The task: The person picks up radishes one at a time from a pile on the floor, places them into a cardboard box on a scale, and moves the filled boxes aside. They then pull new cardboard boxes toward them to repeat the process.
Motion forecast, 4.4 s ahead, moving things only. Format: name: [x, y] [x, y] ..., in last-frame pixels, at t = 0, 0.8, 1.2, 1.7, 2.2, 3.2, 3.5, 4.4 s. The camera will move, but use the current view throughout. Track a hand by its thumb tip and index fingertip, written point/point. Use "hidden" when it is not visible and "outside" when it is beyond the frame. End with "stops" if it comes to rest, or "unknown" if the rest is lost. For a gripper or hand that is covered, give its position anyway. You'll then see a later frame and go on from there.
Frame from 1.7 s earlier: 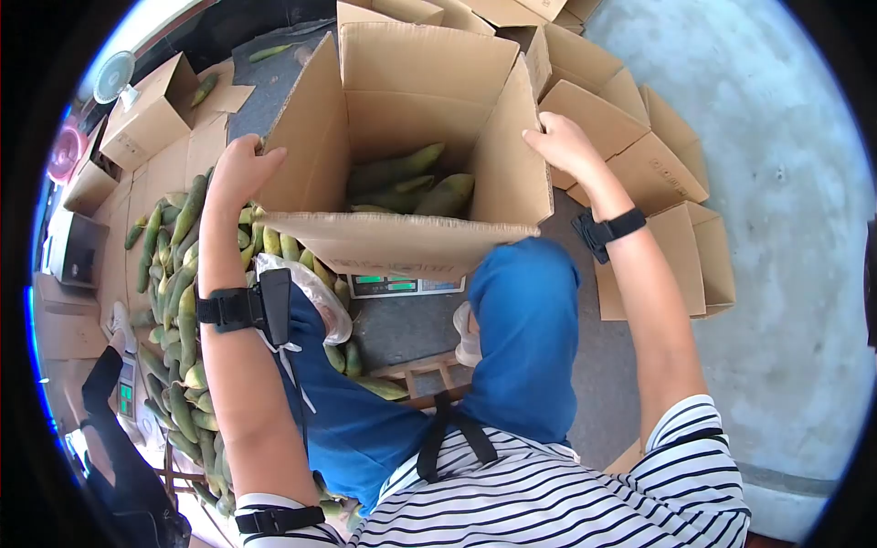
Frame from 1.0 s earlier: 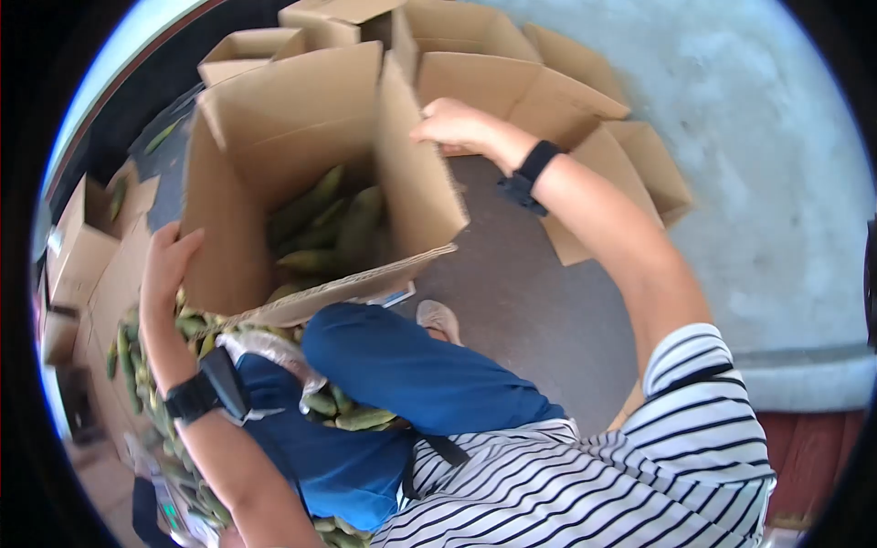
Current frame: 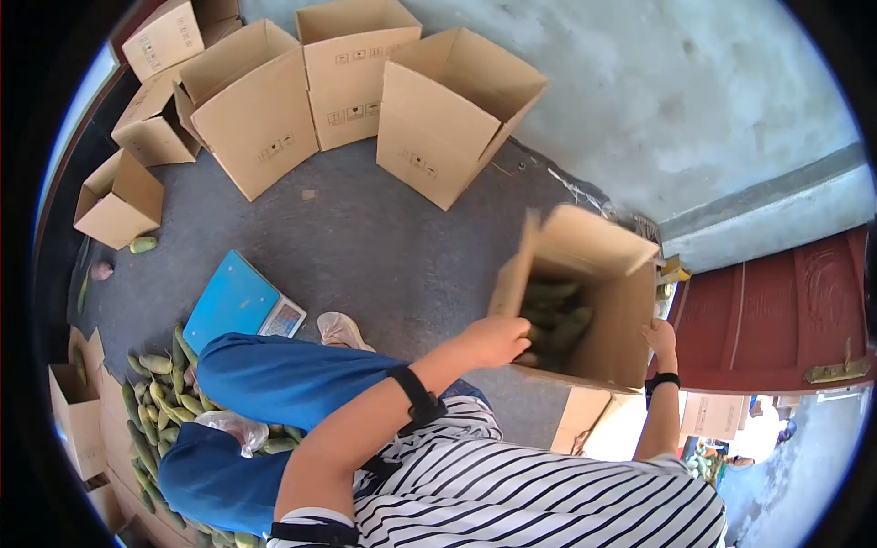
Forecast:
open cardboard box: [575, 301] [546, 320] [546, 320] [546, 320] hidden hidden hidden hidden
open cardboard box: [452, 116] [451, 112] [405, 168] [244, 203] [146, 314] [159, 303] stops
green radish with pale tip: hidden hidden hidden hidden [275, 540] [275, 540] [271, 536] [141, 518]
left hand: [528, 345]/[513, 339] [160, 463]/[155, 454] [165, 474]/[160, 466] [163, 477]/[157, 474] [162, 483]/[157, 479] [163, 504]/[153, 499] [266, 528]/[259, 539] [181, 529]/[155, 523]
right hand: [641, 327]/[648, 330] [450, 129]/[463, 111] [404, 189]/[415, 182] [251, 220]/[264, 201] [148, 356]/[147, 332] [161, 363]/[160, 338] [145, 360]/[135, 344] [166, 354]/[153, 342]

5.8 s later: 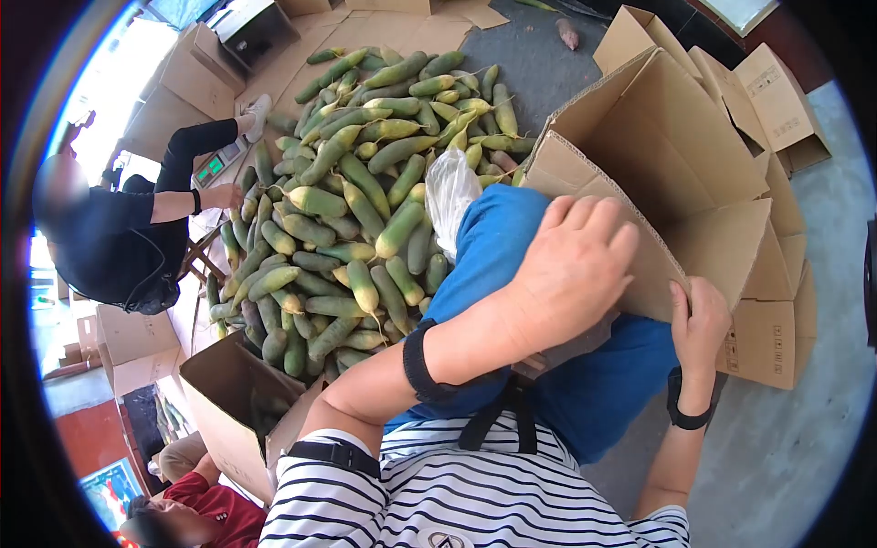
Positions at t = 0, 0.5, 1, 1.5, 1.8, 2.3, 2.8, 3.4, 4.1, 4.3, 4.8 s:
green radish: hidden hidden hidden hidden [362, 259] [362, 259] [381, 254] [685, 159] hidden hidden hidden
left hand: [617, 279]/[628, 230] [593, 273]/[601, 242] [587, 275]/[596, 242] [583, 275]/[599, 241] [564, 275]/[588, 241] [356, 284]/[338, 272] [381, 282]/[371, 289] [617, 174]/[642, 112] [448, 194]/[444, 173] [353, 244]/[334, 231] [342, 262]/[320, 262]
right hand: [675, 283]/[686, 289] [679, 288]/[694, 269] [569, 310]/[594, 273] [566, 309]/[595, 272] [549, 315]/[570, 272] [487, 282]/[489, 246] [495, 286]/[502, 252] [500, 294]/[511, 258] [552, 314]/[560, 281] [672, 346]/[676, 330] [677, 318]/[686, 307]

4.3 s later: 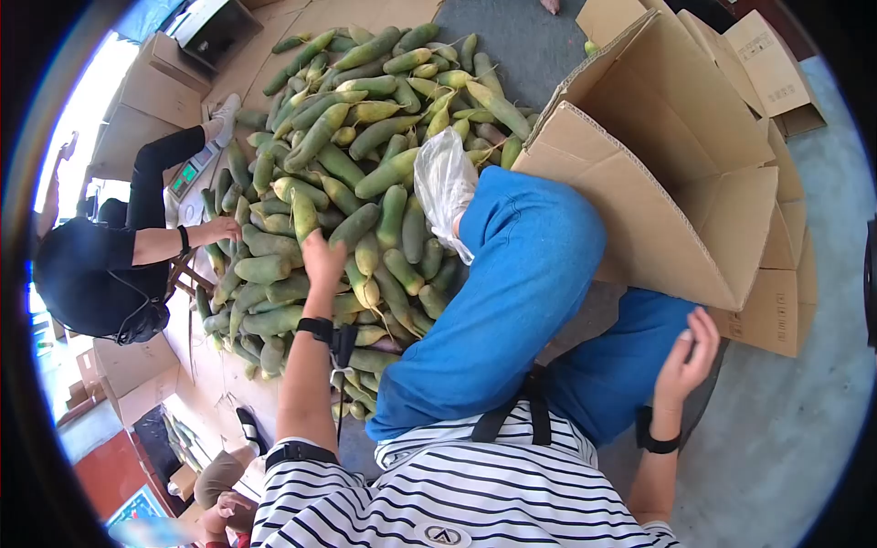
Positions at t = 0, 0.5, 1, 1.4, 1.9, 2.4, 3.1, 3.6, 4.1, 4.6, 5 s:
long light green radish: [304, 216] [310, 220] [405, 219] [725, 128] hidden hidden hidden hidden hidden hidden hidden
green radish: hidden hidden [296, 296] [296, 296] [296, 296] [302, 289] [332, 250] [684, 169] hidden hidden hidden
left hand: [340, 241]/[318, 229] [331, 259]/[307, 262] [357, 241]/[364, 233] [691, 157]/[677, 87] [370, 301]/[358, 279] [292, 302]/[272, 280] [304, 267]/[266, 246] [671, 181]/[660, 134] [415, 188]/[395, 168] [341, 262]/[326, 243] [361, 262]/[338, 256]
right hand: [689, 332]/[693, 316] [688, 298]/[697, 285] stops

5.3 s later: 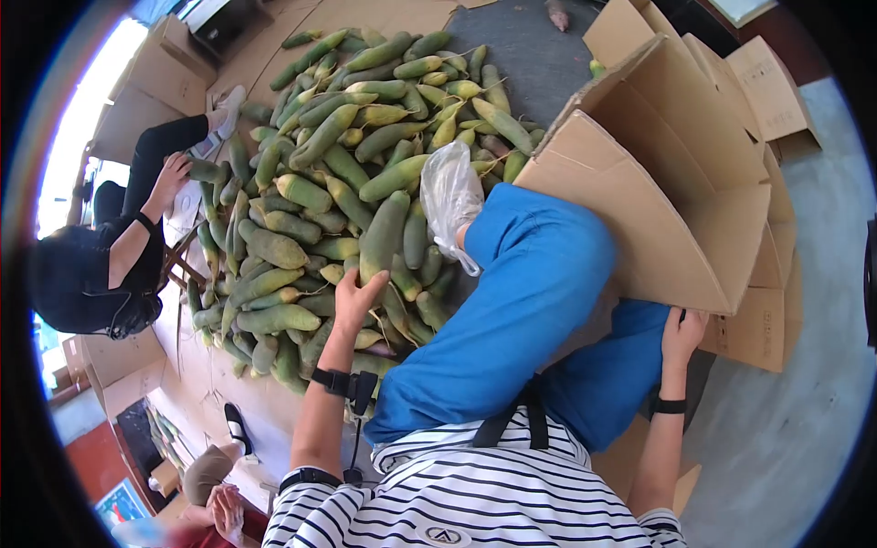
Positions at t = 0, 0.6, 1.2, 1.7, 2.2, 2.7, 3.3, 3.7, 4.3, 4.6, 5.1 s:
dark green radish: [382, 236] [742, 216] hidden hidden hidden hidden hidden hidden hidden hidden hidden
long light green radish: [395, 177] [395, 177] [395, 177] [395, 177] [383, 193] [529, 124] hidden hidden hidden hidden hidden
small yellow-green radish: [369, 256] [369, 256] [369, 256] [369, 256] [369, 256] [369, 256] [369, 256] [369, 256] [364, 253] [485, 150] [692, 235]
left hand: [383, 274]/[373, 268] [701, 221]/[708, 181] [394, 190]/[385, 174] [382, 204]/[368, 182] [378, 214]/[359, 214] [502, 204]/[478, 160] [433, 177]/[424, 162] [368, 308]/[360, 291] [356, 247]/[360, 256] [431, 182]/[438, 179] [679, 186]/[672, 146]
right hand: [678, 303]/[685, 291] [679, 305]/[688, 291] [680, 308]/[688, 296] [679, 312]/[685, 302] [679, 308]/[684, 299] [680, 305]/[686, 292] [682, 306]/[689, 294] [679, 304]/[686, 295] [681, 305]/[687, 296] [683, 311]/[690, 301] [694, 317]/[694, 311]

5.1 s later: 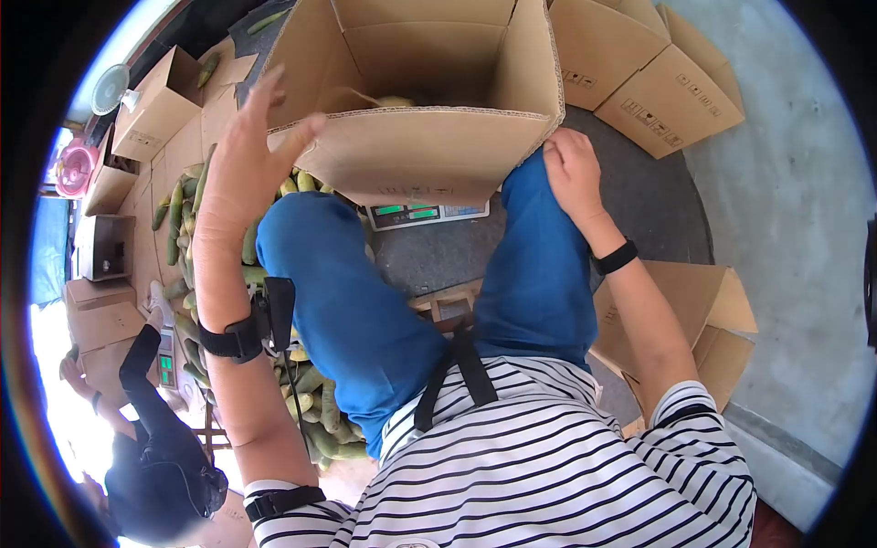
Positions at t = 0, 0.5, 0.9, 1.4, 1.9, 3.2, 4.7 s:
open cardboard box: [418, 96] [405, 103] [400, 94] stops
left hand: [302, 105]/[287, 83] [306, 169]/[283, 171] [240, 215]/[224, 190] [326, 369]/[321, 372] [326, 349]/[327, 351] [273, 326]/[258, 313] [139, 211]/[98, 197]
right hand: [549, 145]/[547, 138] [533, 69]/[525, 27] [579, 59]/[564, 43] [556, 134]/[558, 124] stops

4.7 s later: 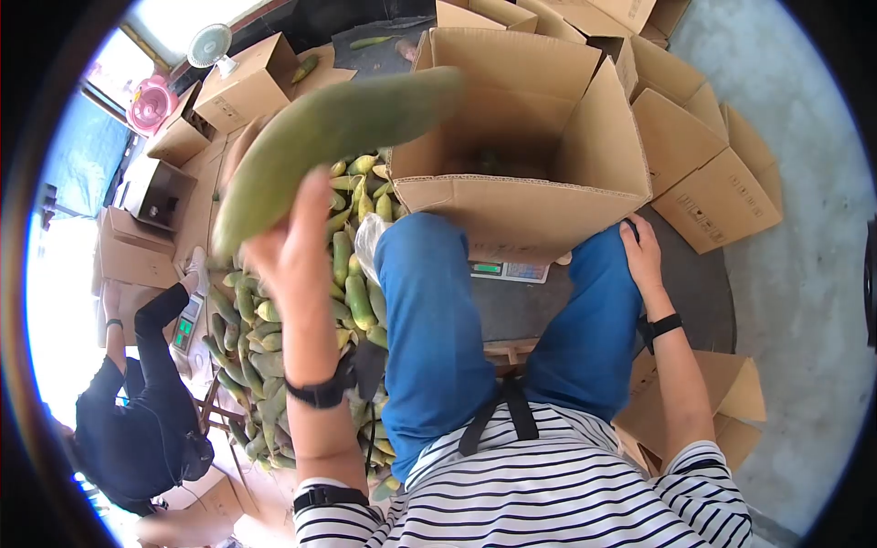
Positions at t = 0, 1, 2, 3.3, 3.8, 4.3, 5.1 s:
dark green radish: hidden [290, 430] [291, 288] hidden hidden hidden hidden
left hand: [318, 168]/[263, 130] [315, 445]/[299, 435] [279, 328]/[247, 310] [363, 369]/[356, 352] [365, 394]/[352, 384] [373, 433]/[362, 431] [346, 387]/[345, 382]

